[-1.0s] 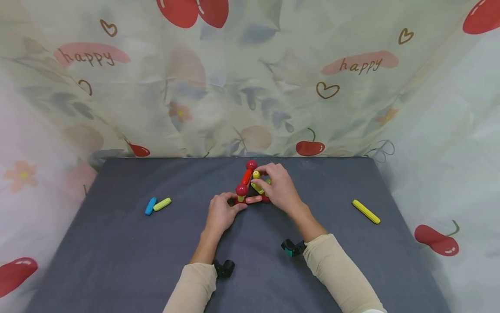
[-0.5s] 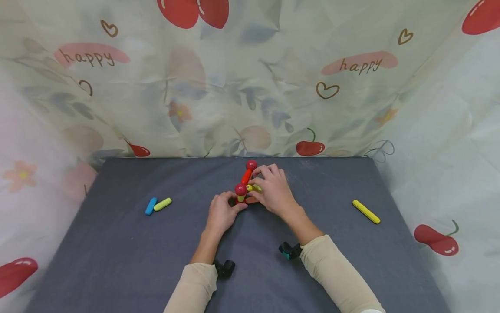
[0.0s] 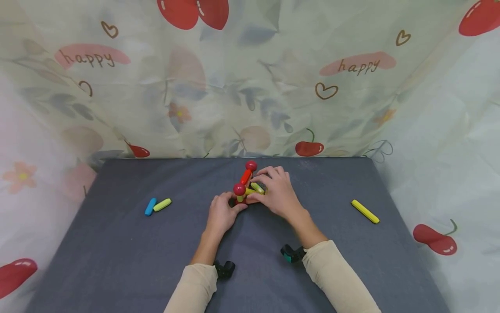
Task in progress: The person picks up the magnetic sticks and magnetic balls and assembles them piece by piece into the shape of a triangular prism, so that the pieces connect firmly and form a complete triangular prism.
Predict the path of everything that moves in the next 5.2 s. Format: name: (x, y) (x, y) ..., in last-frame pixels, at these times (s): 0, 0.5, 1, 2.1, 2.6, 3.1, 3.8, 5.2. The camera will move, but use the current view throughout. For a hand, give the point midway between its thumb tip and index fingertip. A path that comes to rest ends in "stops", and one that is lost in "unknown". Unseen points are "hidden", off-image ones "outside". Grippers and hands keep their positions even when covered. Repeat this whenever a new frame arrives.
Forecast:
long yellow magnetic stick: (253, 192) (255, 193) (255, 193) (255, 193) (255, 193) (254, 194) hidden (239, 186)
short light green magnetic stick: (163, 204) (163, 204) (165, 203) (253, 181) (256, 187) (254, 186) (238, 178) (238, 172)
long yellow magnetic stick: (365, 211) (365, 211) (365, 211) (365, 211) (365, 211) (365, 211) (365, 211) (315, 174)
left hand: (243, 200) (240, 199) (170, 194) (256, 182) (259, 186) (244, 187) (243, 189) (236, 192)
right hand: (251, 188) (261, 194) (262, 194) (263, 194) (263, 195) (263, 196) (251, 213) (310, 175)

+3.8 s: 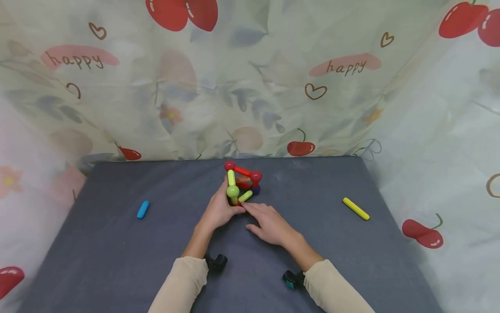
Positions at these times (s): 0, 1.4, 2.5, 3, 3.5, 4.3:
long yellow magnetic stick: (356, 209) (306, 173) (236, 187) (240, 189) stops
short blue magnetic stick: (143, 210) (143, 210) (143, 210) (143, 210) (143, 210) (168, 184)
left hand: (236, 189) (229, 193) (229, 193) (230, 194) (193, 191) (167, 188)
right hand: (244, 213) (302, 174) (235, 186) (244, 182) (250, 192) (250, 192)

